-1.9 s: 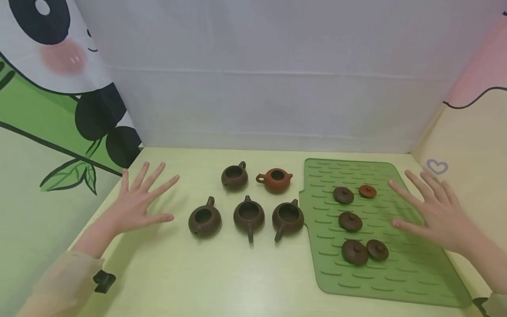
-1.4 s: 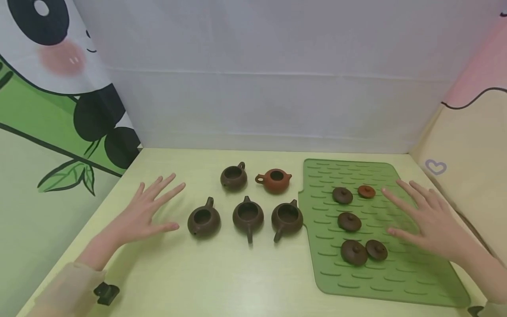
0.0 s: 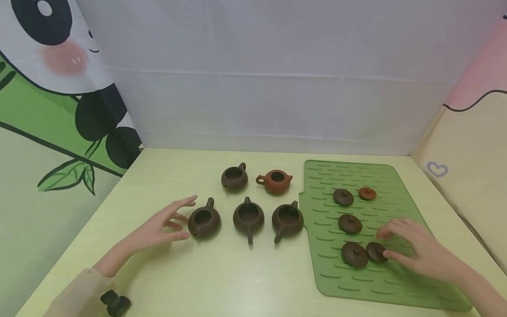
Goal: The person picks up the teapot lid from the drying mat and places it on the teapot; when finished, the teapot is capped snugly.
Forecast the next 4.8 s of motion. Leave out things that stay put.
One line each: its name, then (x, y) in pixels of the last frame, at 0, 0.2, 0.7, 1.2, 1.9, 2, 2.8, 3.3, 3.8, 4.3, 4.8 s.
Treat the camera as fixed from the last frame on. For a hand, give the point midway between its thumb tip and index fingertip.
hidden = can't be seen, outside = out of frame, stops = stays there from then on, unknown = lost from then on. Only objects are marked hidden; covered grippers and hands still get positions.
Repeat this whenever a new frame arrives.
dark brown teapot lid: (376, 252) (376, 252) (376, 252) (377, 252) (377, 242) (376, 237) (347, 225) (322, 225) (298, 223) (273, 217) (252, 209)
right hand: (371, 247) (372, 248) (373, 252) (372, 251) (372, 243) (371, 239) (343, 228) (318, 226) (295, 224) (270, 216) (250, 208)

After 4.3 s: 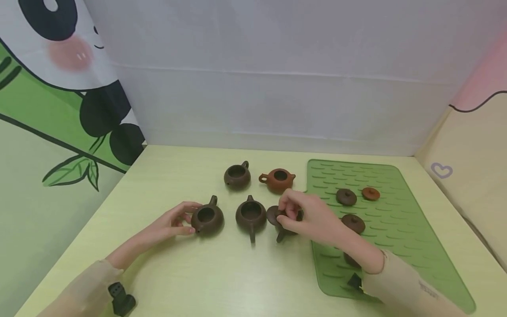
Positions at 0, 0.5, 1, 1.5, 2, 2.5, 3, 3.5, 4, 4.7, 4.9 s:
dark brown teapot lid: (276, 216) (255, 208) (234, 202) (213, 205) (206, 211) stops
right hand: (273, 215) (253, 207) (232, 201) (210, 203) (201, 208) (200, 211) (200, 212) (208, 213) (234, 212) (287, 202) (300, 202)

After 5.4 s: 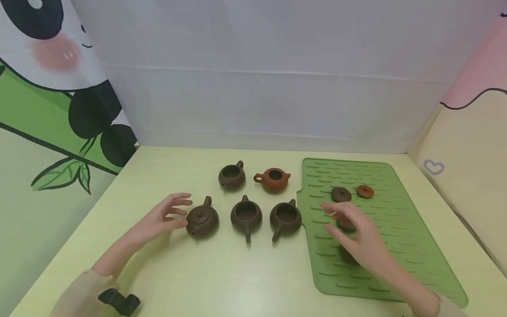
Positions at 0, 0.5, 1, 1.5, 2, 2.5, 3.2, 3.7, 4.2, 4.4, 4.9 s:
dark brown teapot lid: (348, 255) (348, 255) (348, 255) (348, 255) (348, 255) (348, 255) (350, 251) (330, 233) (295, 214) (282, 208) (262, 197)
left hand: (184, 207) (193, 198) (212, 198) (225, 203) (229, 208) (230, 211) stops
right hand: (316, 216) (331, 228) (336, 236) (340, 239) (344, 250) (346, 250) (346, 248) (326, 230) (292, 212) (280, 206) (259, 195)

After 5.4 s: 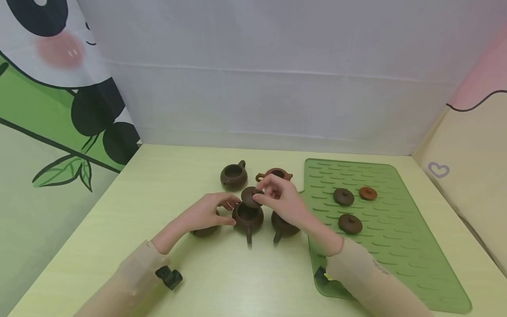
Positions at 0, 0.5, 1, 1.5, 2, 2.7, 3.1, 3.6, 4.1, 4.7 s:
dark brown teapot lid: (252, 197) (247, 203) (247, 209) stops
right hand: (249, 194) (243, 199) (242, 205) (242, 207) (243, 208) (279, 190) (308, 184) (330, 189) (339, 206) (345, 218)

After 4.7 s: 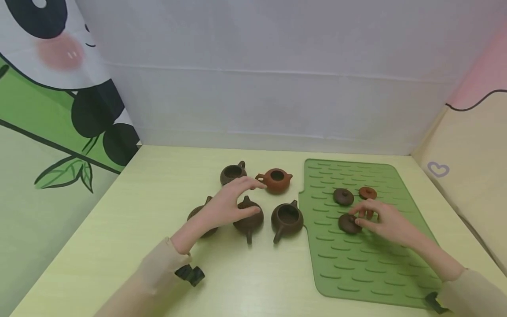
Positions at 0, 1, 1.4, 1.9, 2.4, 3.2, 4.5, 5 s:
dark brown teapot lid: (349, 224) (350, 223) (341, 218) (319, 206) (300, 204) (288, 213) stops
left hand: (256, 198) (270, 209) (270, 212) (270, 212) (270, 212) (270, 212) (223, 164) (218, 172)
right hand: (345, 219) (344, 220) (336, 215) (316, 203) (297, 201) (284, 211) stops

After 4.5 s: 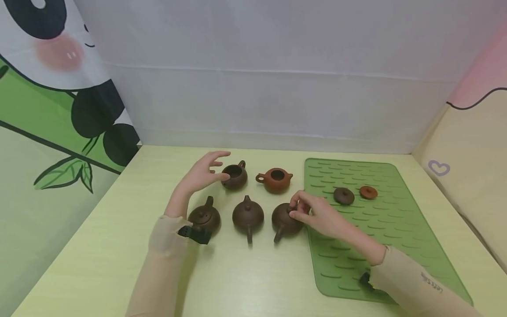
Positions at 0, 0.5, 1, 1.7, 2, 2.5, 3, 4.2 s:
dark brown teapot lid: (344, 196) (344, 196) (344, 196) (344, 196) (344, 196) (344, 196) (343, 196) (311, 164)
left hand: (223, 164) (218, 172) stops
right hand: (283, 212) (283, 211) (283, 211) (319, 186) (333, 181) (338, 192) (338, 192) (304, 161)

